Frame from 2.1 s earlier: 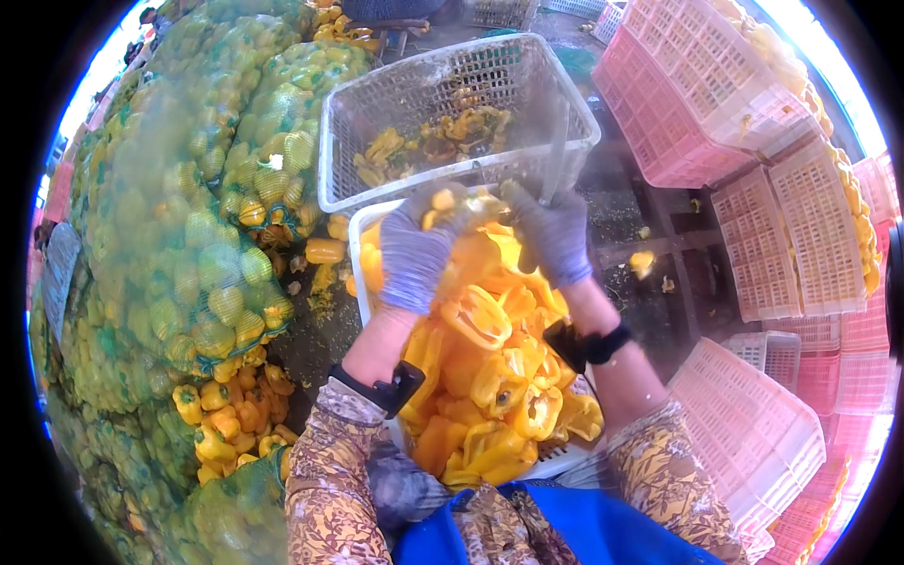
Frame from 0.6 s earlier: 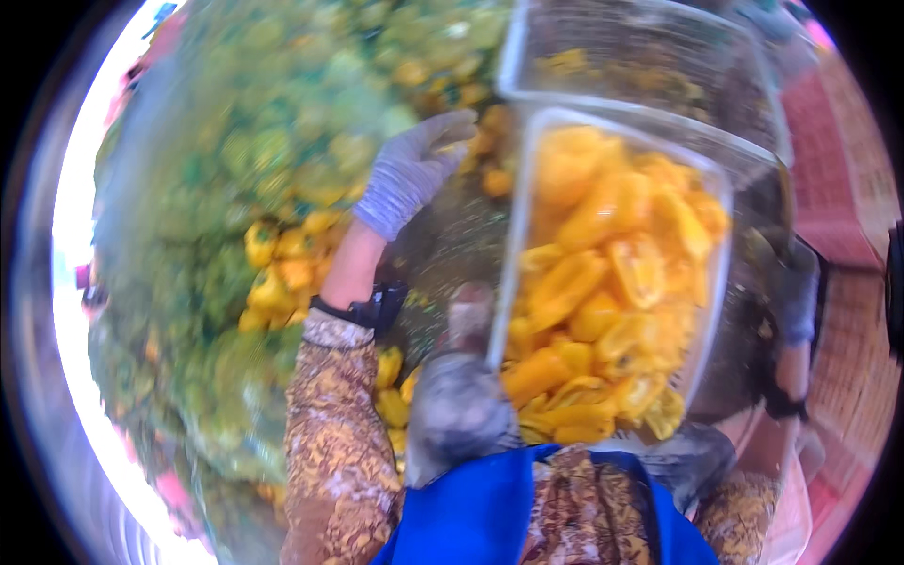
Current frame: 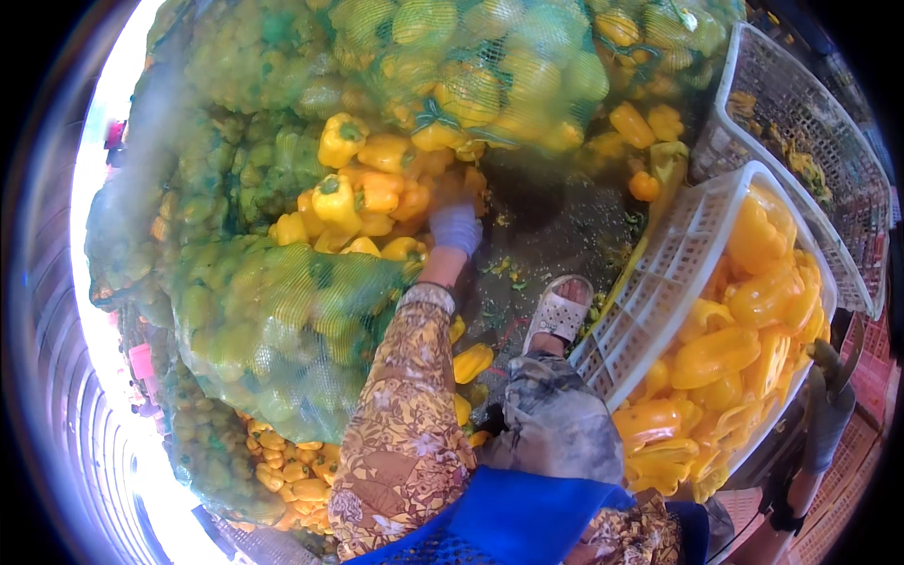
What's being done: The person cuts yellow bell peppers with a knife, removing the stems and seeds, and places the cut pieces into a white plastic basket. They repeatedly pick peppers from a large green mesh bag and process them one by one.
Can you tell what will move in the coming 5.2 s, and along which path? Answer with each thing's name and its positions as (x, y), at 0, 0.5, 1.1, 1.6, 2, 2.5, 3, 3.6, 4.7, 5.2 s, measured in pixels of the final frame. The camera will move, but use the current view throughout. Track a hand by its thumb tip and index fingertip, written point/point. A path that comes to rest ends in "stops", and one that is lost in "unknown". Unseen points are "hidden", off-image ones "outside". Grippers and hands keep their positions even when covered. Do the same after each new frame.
curved knife: (850, 356) (820, 338) (819, 337) (812, 353) (810, 365) (804, 384) (813, 384) (810, 390) (811, 404) (802, 386)
broken yellow pepper: (463, 186) (485, 204) (510, 265) (520, 256) (496, 227) (830, 106) (802, 172) (802, 172) hidden hidden
mushy yellow pepper: hidden hidden (460, 235) (460, 235) (460, 235) (460, 235) (462, 241) (510, 225) (803, 171) (803, 171)
left hand: (479, 225)/(467, 191) (487, 218)/(478, 196) (509, 285)/(516, 272) (517, 273)/(509, 240) (488, 232)/(491, 218) (808, 64)/(792, 39) (472, 246)/(476, 237) (498, 215)/(504, 200) (593, 197)/(601, 182) (478, 224)/(479, 196)
right hand: (816, 375)/(823, 347) (785, 382)/(785, 354) (784, 382)/(786, 354) (774, 394)/(774, 366) (776, 401)/(777, 376) (783, 410)/(786, 390) (777, 418)/(780, 395) (774, 420)/(777, 397) (779, 430)/(783, 410) (770, 415)/(771, 391)

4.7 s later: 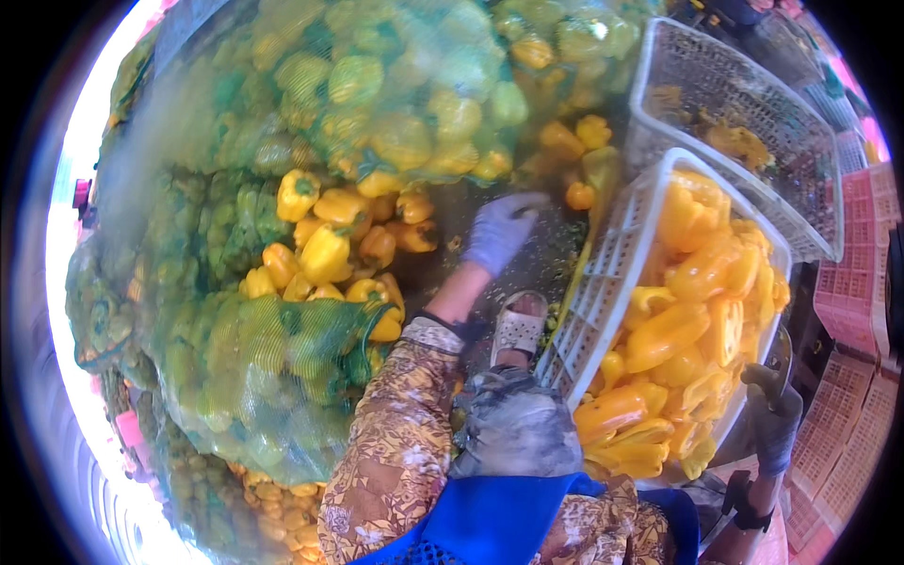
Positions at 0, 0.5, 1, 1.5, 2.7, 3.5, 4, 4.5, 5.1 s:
curved knife: (783, 359) (767, 344) (763, 362) (773, 324) (807, 194) (766, 289) (689, 341) (779, 300) (772, 301)
large yellow bell pepper: (415, 236) (424, 240) (482, 275) (525, 239) (783, 133) (791, 277) (808, 247) (806, 356) (803, 329)
left hand: (530, 214)/(536, 200) (434, 257)/(431, 231) (478, 298)/(472, 258) (530, 266)/(515, 219) (749, 168)/(736, 96) (722, 281)/(747, 203) (757, 262)/(738, 184) (749, 339)/(749, 286) (750, 321)/(747, 285)
right hand: (755, 391)/(754, 371) (740, 379)/(735, 357) (735, 390)/(732, 367) (737, 363)/(739, 328) (798, 227)/(797, 211) (730, 347)/(732, 320) (674, 394)/(668, 385) (768, 363)/(808, 320) (755, 338)/(779, 315)

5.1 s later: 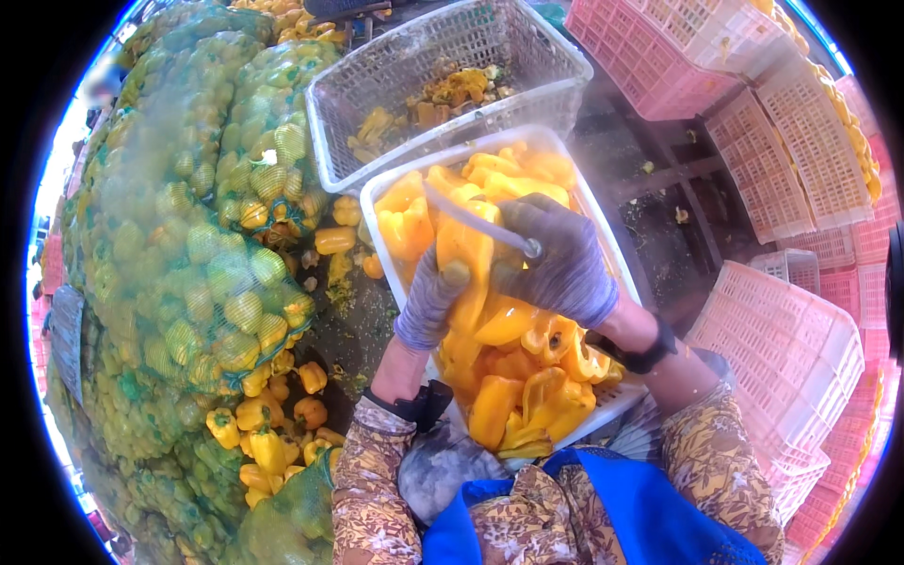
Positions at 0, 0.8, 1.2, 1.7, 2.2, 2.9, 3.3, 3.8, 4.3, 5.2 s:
curved knife: (480, 225) (522, 191) (494, 199) (459, 231) (508, 211) (441, 234) (459, 191) (429, 226) (464, 62) (552, 183)
large yellow bell pepper: (466, 243) (465, 242) (479, 249) (470, 234) (458, 227) (463, 213) (461, 216) (459, 211) (436, 232) (465, 252)
pale pepper seed core: hidden hidden hidden hidden (485, 220) (476, 207) (478, 155) (481, 90) (484, 32) hidden
left hand: (459, 272)/(478, 224) (457, 277)/(447, 196) (498, 268)/(482, 224) (488, 245)/(463, 215) (474, 241)/(458, 193) (465, 230)/(464, 209) (466, 235)/(457, 213) (468, 228)/(454, 211) (448, 217)/(439, 211) (467, 287)/(418, 231)
right hand: (500, 265)/(502, 224) (496, 261)/(498, 221) (509, 261)/(505, 225) (512, 260)/(500, 221) (495, 248)/(477, 198) (494, 233)/(472, 195) (504, 212)/(476, 177) (494, 217)/(477, 197) (477, 41)/(485, 18) (502, 257)/(507, 199)

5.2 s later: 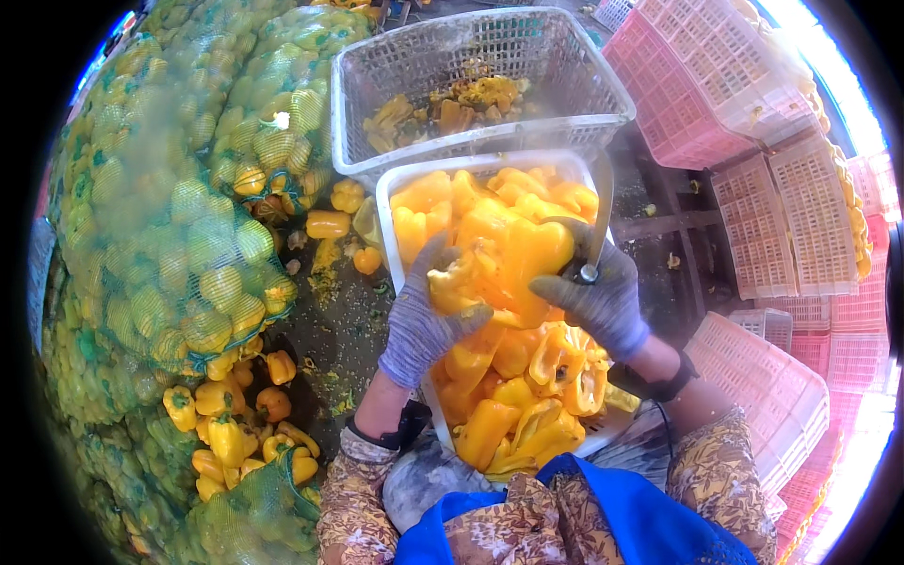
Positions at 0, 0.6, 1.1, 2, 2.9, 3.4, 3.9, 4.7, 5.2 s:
curved knife: (600, 222) (377, 353) (479, 198) (568, 115) (546, 98) (610, 200) (577, 226) (560, 273) (454, 337)
large yellow bell pepper: (494, 271) (411, 308) (445, 297) (468, 189) (374, 71) (473, 249) (480, 252) (477, 235) (477, 235)
small yellow bell pepper: (280, 367) (280, 367) (280, 367) (280, 367) (280, 367) (280, 367) (280, 367) (288, 360) (362, 378)
left hand: (486, 307)/(443, 238) (477, 351)/(457, 286) (483, 335)/(439, 228) (481, 238)/(447, 185) (376, 81)/(349, 66) (467, 295)/(463, 222) (467, 259)/(464, 216) (308, 353)/(288, 352) (416, 379)/(348, 317)
right hand: (537, 285)/(550, 226) (436, 362)/(414, 307) (479, 287)/(467, 272) (497, 197)/(500, 163) (552, 113)/(551, 111) (610, 211)/(609, 209) (587, 231)/(588, 227) (553, 290)/(549, 282) (470, 386)/(454, 346)

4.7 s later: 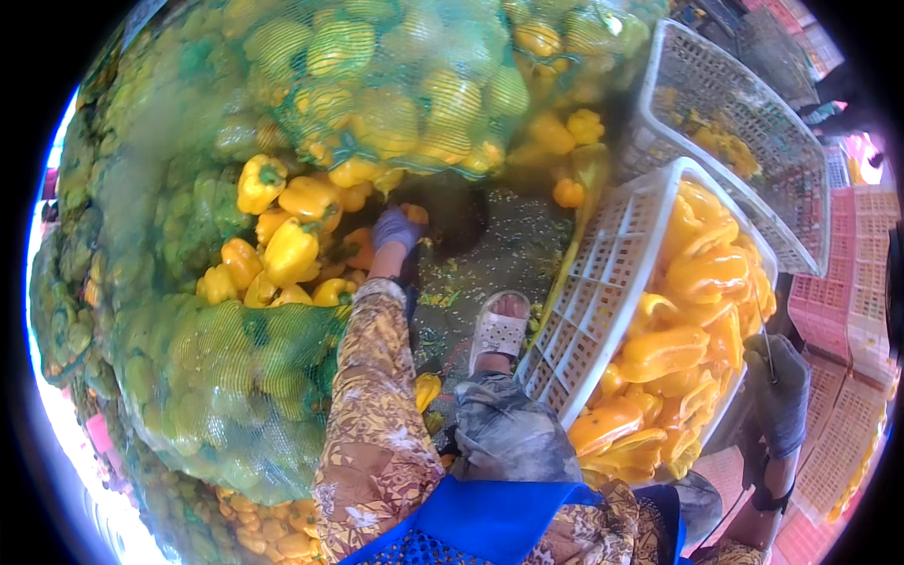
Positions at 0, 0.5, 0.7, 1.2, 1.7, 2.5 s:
curved knife: (768, 353) (692, 342) (716, 391) (774, 481) (737, 455) (734, 425)
small yellow bell pepper: (411, 218) (680, 354) (768, 489) outside (721, 517) (725, 510)
left hand: (432, 224)/(407, 209) (627, 351)/(644, 256) (684, 415)/(751, 349) (756, 505)/(778, 430) (702, 430)/(701, 402) (687, 495)/(726, 438)
right hand: (756, 360)/(755, 352) (671, 390)/(680, 348) (690, 422)/(711, 381) (728, 525)/(751, 467) (722, 457)/(712, 446) (697, 458)/(687, 433)

